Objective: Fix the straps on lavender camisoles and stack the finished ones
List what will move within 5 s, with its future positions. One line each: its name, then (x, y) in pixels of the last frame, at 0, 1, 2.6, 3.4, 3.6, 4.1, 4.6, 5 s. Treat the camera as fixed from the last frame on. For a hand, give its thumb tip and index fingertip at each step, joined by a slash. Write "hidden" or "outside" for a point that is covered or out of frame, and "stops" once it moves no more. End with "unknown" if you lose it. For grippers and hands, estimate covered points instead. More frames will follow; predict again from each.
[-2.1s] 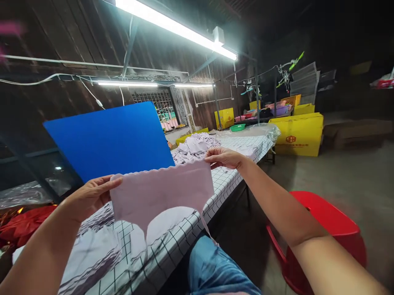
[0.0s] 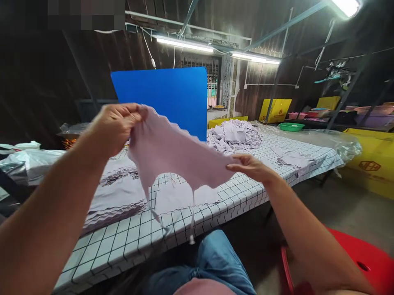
lavender camisole with scalloped hem: (175, 154) (186, 188) (184, 195) (184, 193) (185, 193) (185, 190) (185, 189) (187, 191)
right hand: (228, 167)/(221, 166) (215, 188)/(213, 189) unknown

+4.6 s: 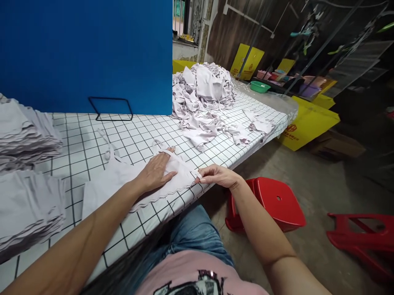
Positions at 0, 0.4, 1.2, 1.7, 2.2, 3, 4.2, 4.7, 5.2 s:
left hand: (177, 171)/(175, 149) (169, 156)/(169, 152) (155, 154)/(158, 156) (160, 163)/(156, 164) (161, 167)/(158, 168) (160, 167)/(158, 170) (163, 167)/(159, 170) (164, 166)/(159, 150) unknown
right hand: (201, 181)/(198, 183) (172, 144)/(174, 146) (157, 146)/(155, 144) (161, 157)/(160, 158) (157, 161)/(159, 163) (158, 162)/(159, 164) (164, 156)/(164, 158) (149, 135)/(157, 134) (168, 142)/(169, 134)

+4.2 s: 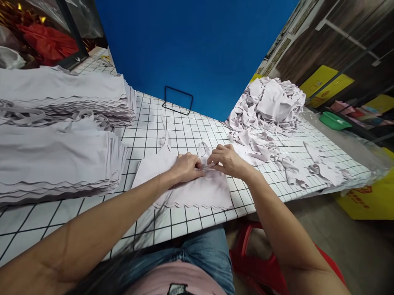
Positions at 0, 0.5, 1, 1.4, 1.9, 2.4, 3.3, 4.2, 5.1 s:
lavender camisole with scalloped hem: (183, 187) (185, 181) (184, 186) (184, 186) (176, 181) (181, 188) (175, 187) (182, 186) (178, 187)
left hand: (205, 174)/(201, 174) (206, 173)/(207, 154) unknown
right hand: (211, 162)/(210, 165) (202, 135)/(208, 136) (218, 150)/(221, 141) (209, 189)/(209, 174) (209, 189)/(208, 176) (218, 175)/(215, 171) (178, 156)/(177, 162) (190, 166)/(191, 175) (169, 150)/(167, 145)

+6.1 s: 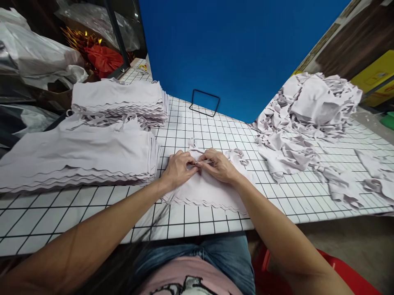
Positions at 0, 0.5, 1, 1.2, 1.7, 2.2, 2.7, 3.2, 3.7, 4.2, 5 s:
lavender camisole with scalloped hem: (281, 162) (281, 162) (281, 162) (281, 162) (281, 162) (302, 164) (227, 195) (219, 196) (212, 177) (207, 180) (208, 189)
left hand: (198, 167)/(197, 169) (199, 168)/(197, 171) (200, 169)/(196, 169) (198, 169)/(196, 157) (202, 174)/(204, 156) (213, 170)/(212, 159) (224, 181)/(212, 178) (220, 167)/(208, 168) (210, 146)/(202, 144) (188, 187)/(186, 184) (205, 177)/(203, 176)
right hand: (199, 163)/(200, 166) (201, 164)/(202, 169) (207, 143)/(208, 149) (197, 128)/(202, 129) (214, 141)/(214, 137) (302, 148)/(297, 158) (249, 165)/(246, 171) (251, 183)/(245, 181) (254, 168)/(249, 164) (233, 203)/(234, 201) (223, 168)/(219, 170)

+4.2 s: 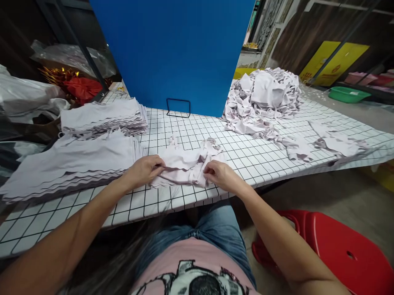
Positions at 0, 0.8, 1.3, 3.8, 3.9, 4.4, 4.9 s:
lavender camisole with scalloped hem: (183, 164) (183, 168) (187, 169) (197, 151) (196, 147) (193, 119) (188, 132)
left hand: (167, 170)/(167, 170) (173, 154)/(174, 156) (182, 168)/(181, 172) (143, 132)/(128, 135) (139, 131)/(126, 131) (146, 84)/(137, 87) (148, 129)/(145, 132)
right hand: (206, 175)/(206, 174) (192, 150)/(190, 153) (194, 166)/(194, 167) (265, 139)/(269, 138) (270, 135)/(280, 130) (251, 97)/(258, 96) (231, 137)/(232, 138)

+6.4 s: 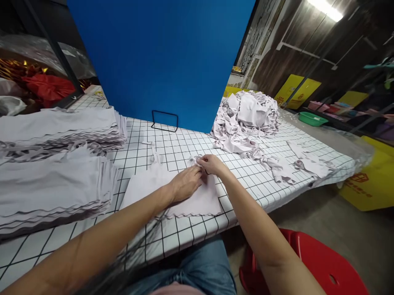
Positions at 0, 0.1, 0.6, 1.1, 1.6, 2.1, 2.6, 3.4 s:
left hand: (202, 183)/(205, 177) (202, 183)/(204, 176) (202, 184)/(204, 175) (202, 183)/(204, 171) (201, 182)/(205, 167) (207, 185)/(206, 182) (196, 172)/(194, 175) (192, 181)/(189, 180)
right hand: (197, 161)/(201, 165) (195, 163)/(200, 165) (193, 162)/(197, 163) (206, 191)/(204, 193) (217, 196)/(206, 194) (210, 168)/(206, 162) (210, 155)/(207, 150) (196, 174)/(196, 176)

